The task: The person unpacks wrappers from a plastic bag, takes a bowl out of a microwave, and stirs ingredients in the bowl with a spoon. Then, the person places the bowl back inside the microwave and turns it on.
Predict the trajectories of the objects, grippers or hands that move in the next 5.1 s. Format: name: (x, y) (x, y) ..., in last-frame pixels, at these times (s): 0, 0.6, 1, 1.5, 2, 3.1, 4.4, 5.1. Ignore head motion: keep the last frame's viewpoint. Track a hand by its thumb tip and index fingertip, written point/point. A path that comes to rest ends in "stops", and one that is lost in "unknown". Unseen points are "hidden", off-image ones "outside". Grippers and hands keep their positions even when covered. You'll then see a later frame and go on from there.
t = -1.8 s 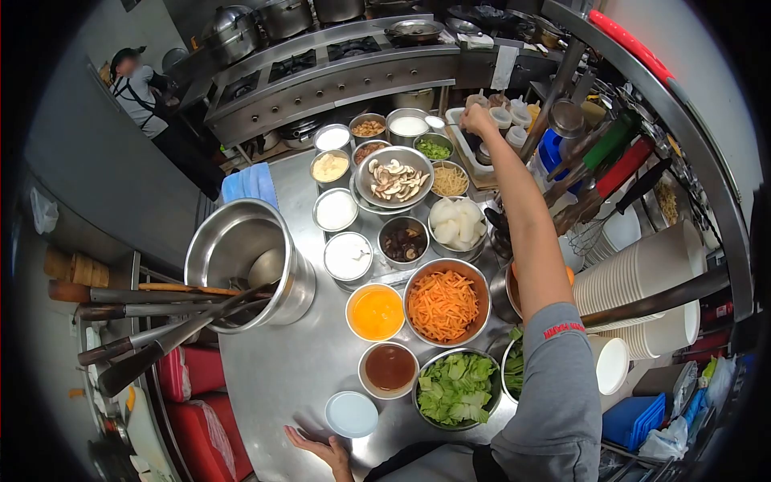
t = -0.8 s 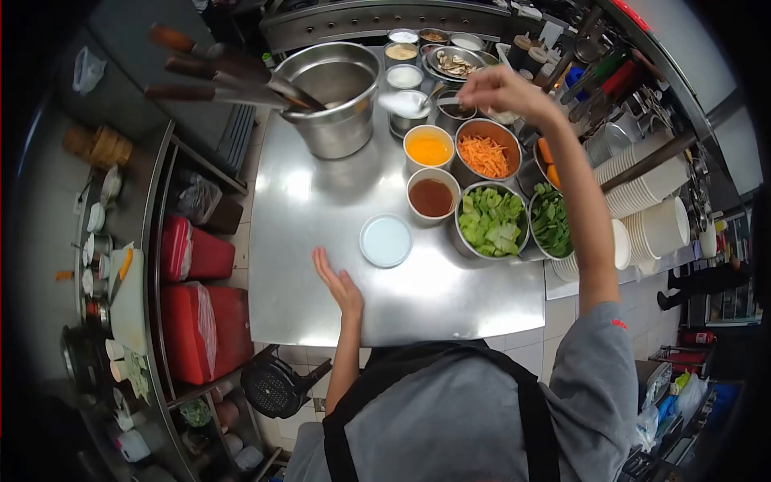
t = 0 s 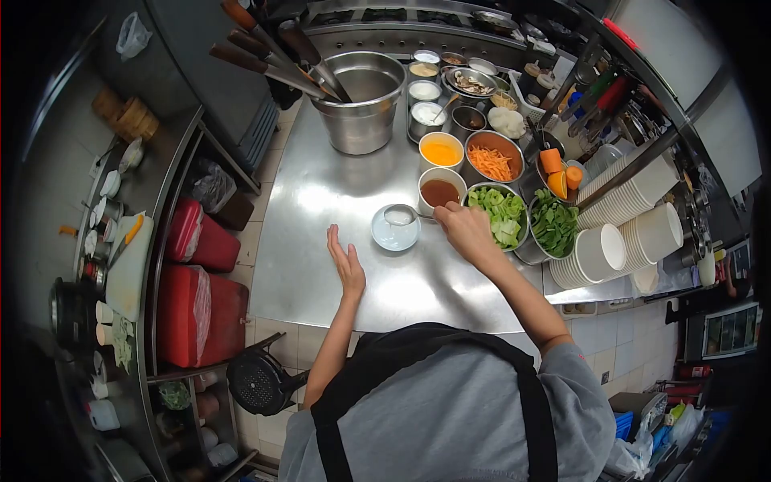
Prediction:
metal spoon: (419, 217) (420, 214) (421, 219) (415, 222) (415, 230) (414, 221) (409, 236) (411, 228)
left hand: (351, 244)/(335, 227) (409, 256)/(363, 208) (407, 249)/(361, 206) (406, 258)/(360, 213) stops
right hand: (447, 220)/(442, 217) (448, 231)/(440, 223) (450, 241)/(439, 227) (445, 241)/(435, 228) (435, 239)/(427, 235) (443, 233)/(434, 227) (436, 240)/(427, 239) (438, 235)/(428, 233)

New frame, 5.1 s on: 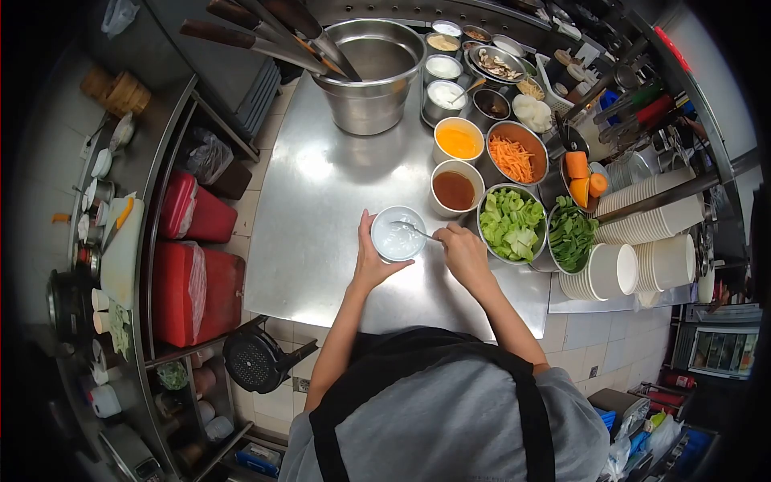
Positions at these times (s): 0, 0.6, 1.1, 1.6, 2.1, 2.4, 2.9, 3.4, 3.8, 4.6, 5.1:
metal spoon: (420, 233) (421, 251) (422, 240) (426, 227) (426, 239) (419, 244) (425, 232) (416, 235) (429, 239) (429, 240) (426, 228)
right hand: (450, 243)/(439, 239) (446, 256)/(436, 252) (448, 250)/(442, 243) (455, 244)/(444, 235) (454, 253)/(447, 248) (446, 257)/(439, 253) (458, 246)/(444, 239) (442, 247)/(435, 242) (461, 248)/(447, 243) (455, 252)/(449, 247) (431, 248)/(432, 244)

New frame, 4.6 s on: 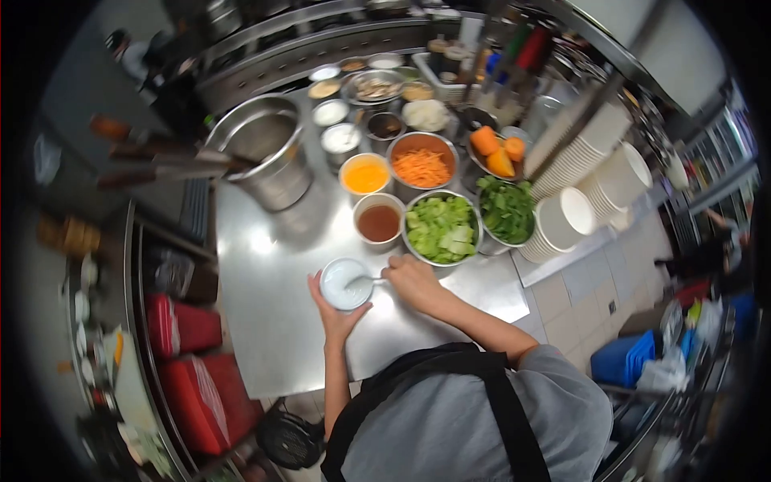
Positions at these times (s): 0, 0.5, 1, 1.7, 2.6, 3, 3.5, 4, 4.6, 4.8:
small white bowl: (346, 284) (352, 286) (354, 286) (354, 287) (351, 296) (347, 304) (343, 304) (344, 304) (337, 333) (335, 344)
metal spoon: (369, 278) (362, 269) (367, 288) (365, 270) (379, 292) (378, 287) (363, 288) (356, 291) (366, 307) (368, 323)
left hand: (370, 304)/(310, 275) (374, 304)/(315, 275) (372, 305)/(317, 277) (371, 306)/(314, 276) (369, 310)/(312, 283) (373, 323)/(320, 294) (366, 327)/(304, 284) (363, 320)/(303, 287) unknown
right hand: (396, 279)/(390, 277) (374, 284)/(374, 281) (385, 291)/(386, 287) (380, 278)/(381, 276) (385, 293)/(383, 281) (401, 270)/(388, 278) (405, 261)/(391, 271) (383, 297)/(375, 296) (394, 280)/(383, 289) (392, 285)/(384, 299)

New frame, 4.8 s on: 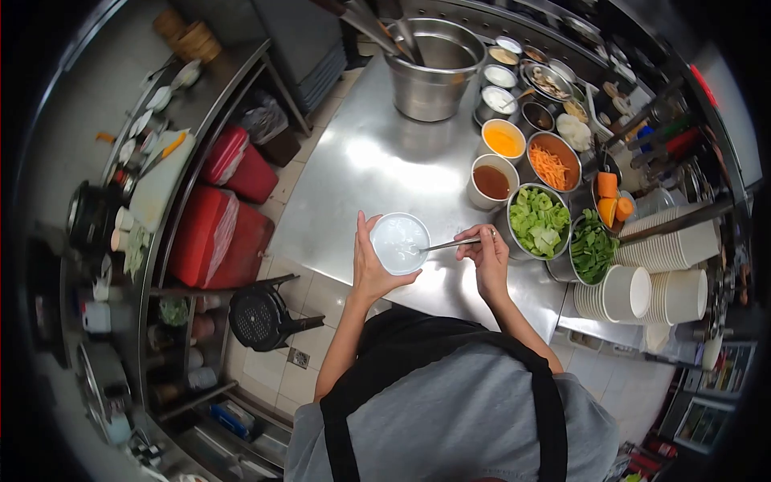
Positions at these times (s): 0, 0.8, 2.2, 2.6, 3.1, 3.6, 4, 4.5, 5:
small white bowl: (400, 243) (363, 375) (198, 448) (164, 430) (135, 400) (114, 374) (105, 357) (103, 334) (108, 325)
metal spoon: (442, 245) (396, 366) (194, 449) (152, 425) (128, 385) (110, 365) (92, 352) (92, 333) (100, 319)
left hand: (416, 270)/(360, 214) (396, 377)/(303, 377) (217, 446)/(177, 454) (180, 429)/(150, 437) (147, 398)/(125, 407) (124, 375)/(104, 376) (114, 360)/(96, 357) (112, 335)/(95, 333) unknown
right hand: (485, 228)/(469, 235) (446, 327)/(425, 337) (181, 418)/(189, 426) (139, 395)/(145, 404) (116, 357)/(123, 368) (103, 336)/(107, 345) (90, 335)/(94, 339) (93, 333)/(94, 331) (97, 308)/(100, 311)

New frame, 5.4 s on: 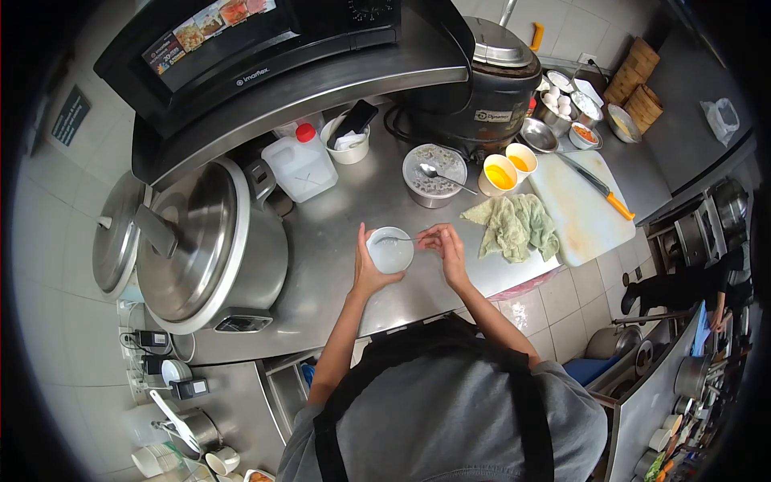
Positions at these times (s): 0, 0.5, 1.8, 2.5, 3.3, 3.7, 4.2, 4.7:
small white bowl: (389, 249) (386, 249) (386, 249) (386, 249) (386, 249) (391, 249) (366, 252) (352, 259)
metal spoon: (404, 239) (422, 242) (402, 250) stops
black microwave door: (223, 51) (223, 51) (161, 152) (98, 208) stops
glass mug of dark liquid: hidden hidden (221, 16) (238, 12) (289, 107) (471, 231) (453, 259) (435, 248)
left hand: (404, 272)/(360, 224) (367, 263)/(341, 227) (226, 309)/(163, 285) (159, 336)/(119, 350) (372, 279)/(323, 217) (391, 278)/(374, 213) (375, 277)/(342, 222) (365, 285)/(322, 236)
right hand: (446, 230)/(429, 231) (456, 225)/(445, 223) (281, 46)/(288, 48) outside/(258, 8) (370, 65)/(379, 90) (514, 240)/(510, 254) (477, 270)/(475, 277) (466, 261)/(465, 262)

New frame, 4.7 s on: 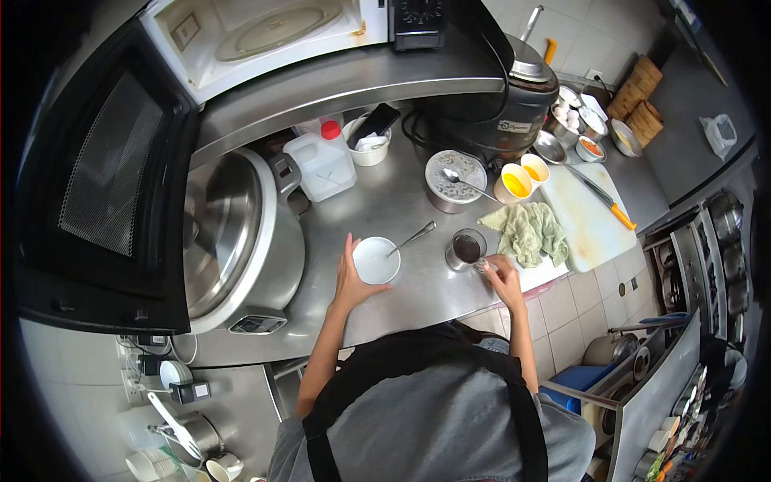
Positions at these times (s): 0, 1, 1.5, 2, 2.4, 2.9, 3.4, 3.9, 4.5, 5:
small white bowl: (376, 260) (373, 262) (375, 261) (376, 262) (371, 254) (369, 247) (359, 246) (349, 212) (320, 89) (307, 65)
metal spoon: (410, 239) (399, 243) (399, 242) (396, 242) (412, 255) (401, 221) (418, 227) (449, 179) (459, 9) (451, 19)
left hand: (388, 287)/(347, 235) (384, 289)/(342, 232) (386, 286)/(347, 230) (387, 284)/(342, 230) (386, 278)/(326, 219) (389, 278)/(309, 200) (385, 276)/(287, 190) (379, 247)/(251, 141) (350, 117)/(221, 30) (341, 79)/(224, 15)
right hand: (488, 264)/(486, 265) (432, 218)/(424, 221) (431, 223)/(421, 226) (430, 229)/(415, 233) (472, 230)/(443, 237) (485, 193)/(444, 198) (494, 173)/(462, 184) (591, 182)/(524, 152) (597, 18)/(538, 5) (573, 10)/(531, 3)

